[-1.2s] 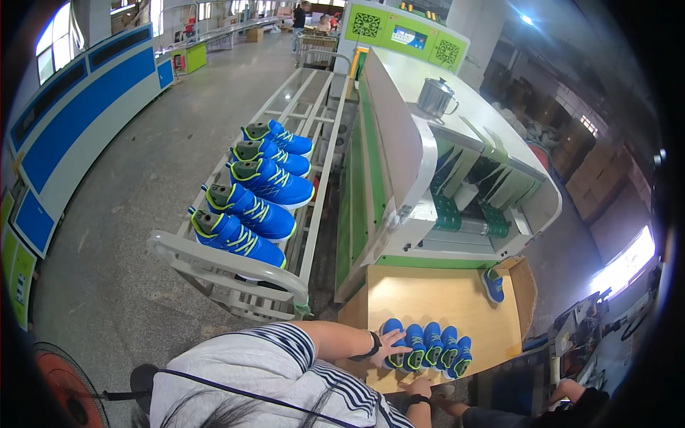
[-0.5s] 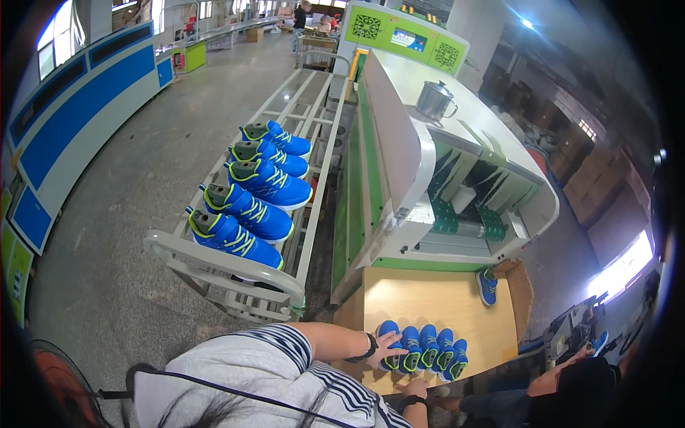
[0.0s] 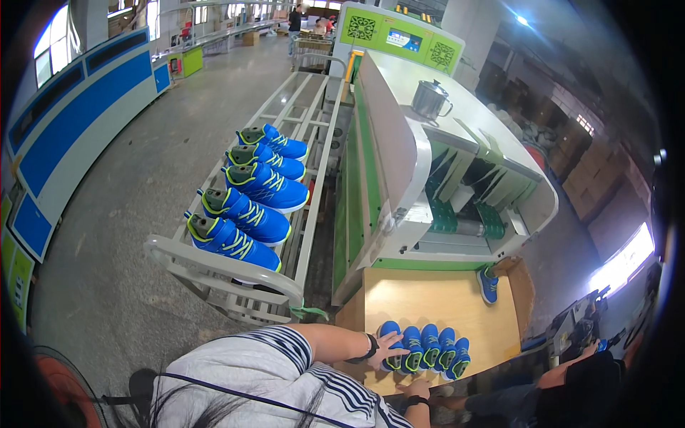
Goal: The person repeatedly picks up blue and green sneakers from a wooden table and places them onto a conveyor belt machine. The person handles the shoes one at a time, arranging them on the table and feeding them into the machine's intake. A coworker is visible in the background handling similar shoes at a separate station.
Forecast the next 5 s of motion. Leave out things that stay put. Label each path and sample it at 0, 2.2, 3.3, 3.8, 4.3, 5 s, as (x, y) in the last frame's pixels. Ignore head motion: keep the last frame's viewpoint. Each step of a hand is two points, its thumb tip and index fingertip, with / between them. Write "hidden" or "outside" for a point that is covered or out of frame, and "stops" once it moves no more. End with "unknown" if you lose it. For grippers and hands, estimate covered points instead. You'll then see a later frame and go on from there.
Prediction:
blue and green sneaker: (488, 285) (488, 285) (477, 318) (467, 308) (438, 294) (438, 294)
blue and green sneaker: hidden (466, 284) (453, 292) (440, 283) (419, 292) (419, 292)
right hand: (395, 386)/(423, 381) (467, 300)/(475, 294) (490, 301)/(495, 303) (454, 314)/(472, 302) (460, 328)/(464, 319) (454, 362)/(461, 355)

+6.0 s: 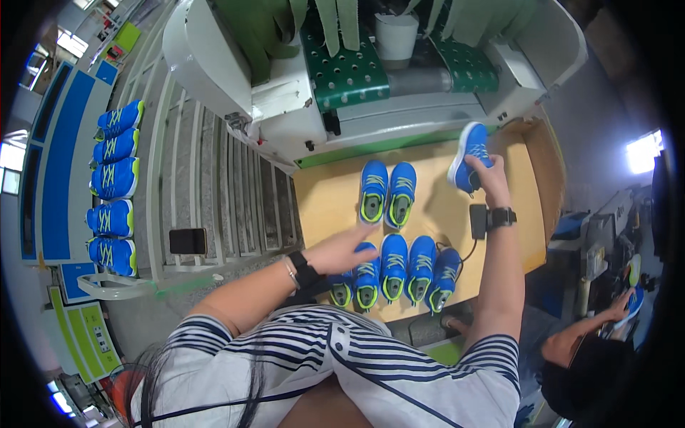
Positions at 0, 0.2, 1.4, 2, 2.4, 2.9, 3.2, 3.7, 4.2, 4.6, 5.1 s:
blue and green sneaker: (469, 157) (442, 202) (333, 31) (333, 31) (333, 31) (333, 31) (333, 31) (333, 31) (333, 31) hidden hidden
blue and green sneaker: (444, 279) (444, 279) (499, 58) (457, 48) (457, 48) (457, 48) (457, 48) (457, 48) (457, 48) hidden hidden
blue and green sneaker: (632, 303) (632, 303) (632, 303) (632, 303) (475, 196) (438, 281) (351, 91) (322, 49) stops
blue and green sneaker: (421, 269) (421, 269) (421, 269) (421, 269) (421, 269) (421, 269) (422, 263) (506, 78) (450, 38) stops
left hand: (375, 259)/(381, 230) (427, 260)/(416, 188) (376, 196)/(371, 151) (335, 248)/(339, 226) (365, 253)/(372, 232) (377, 200)/(405, 187) (376, 93)/(320, 52) (376, 117)/(331, 78) (334, 260)/(330, 233) (336, 252)/(332, 226) (336, 254)/(333, 227)
right hand: (468, 158)/(486, 158) (444, 205)/(462, 186) (495, 81)/(528, 65) (502, 276)/(514, 268) (464, 215)/(481, 204) (471, 259)/(494, 232) (410, 281)/(435, 263) (508, 105)/(537, 83) (452, 238)/(466, 208) (423, 322)/(433, 297) (443, 275)/(451, 269)

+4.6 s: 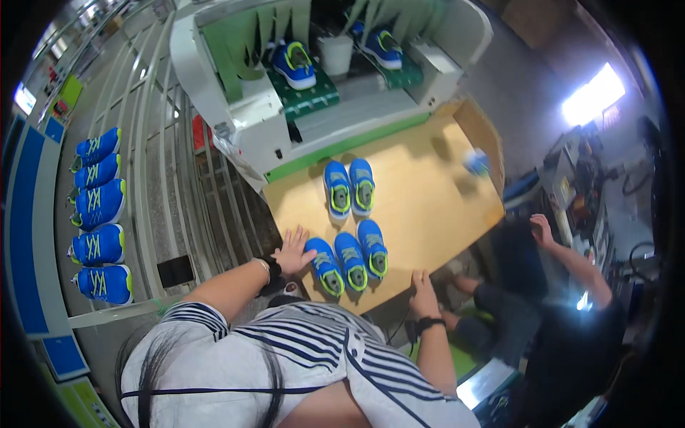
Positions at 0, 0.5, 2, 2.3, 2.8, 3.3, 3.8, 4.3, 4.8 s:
blue and green sneaker: (475, 163) (475, 163) (326, 89) (302, 68) (290, 59) stops
blue and green sneaker: (372, 247) (372, 247) (373, 245) (411, 206) (379, 51) (369, 40) stops
blue and green sneaker: hidden hidden hidden hidden (445, 147) (445, 147) (416, 165) (376, 255) (372, 263)
left hand: (316, 254)/(306, 233) (317, 254)/(307, 234) (348, 96)/(309, 69) (327, 76)/(285, 65) (322, 222)/(313, 193) (307, 240)/(304, 212) (313, 239)/(310, 210) (326, 228)/(320, 209) (343, 274)/(342, 249)
right hand: (414, 298)/(416, 273) (418, 248)/(423, 243) (370, 271)/(386, 241) (426, 217)/(429, 202) (384, 83)/(397, 62) (420, 166)/(434, 157) (420, 171)/(433, 169) (380, 272)/(398, 244) (383, 270)/(400, 245)

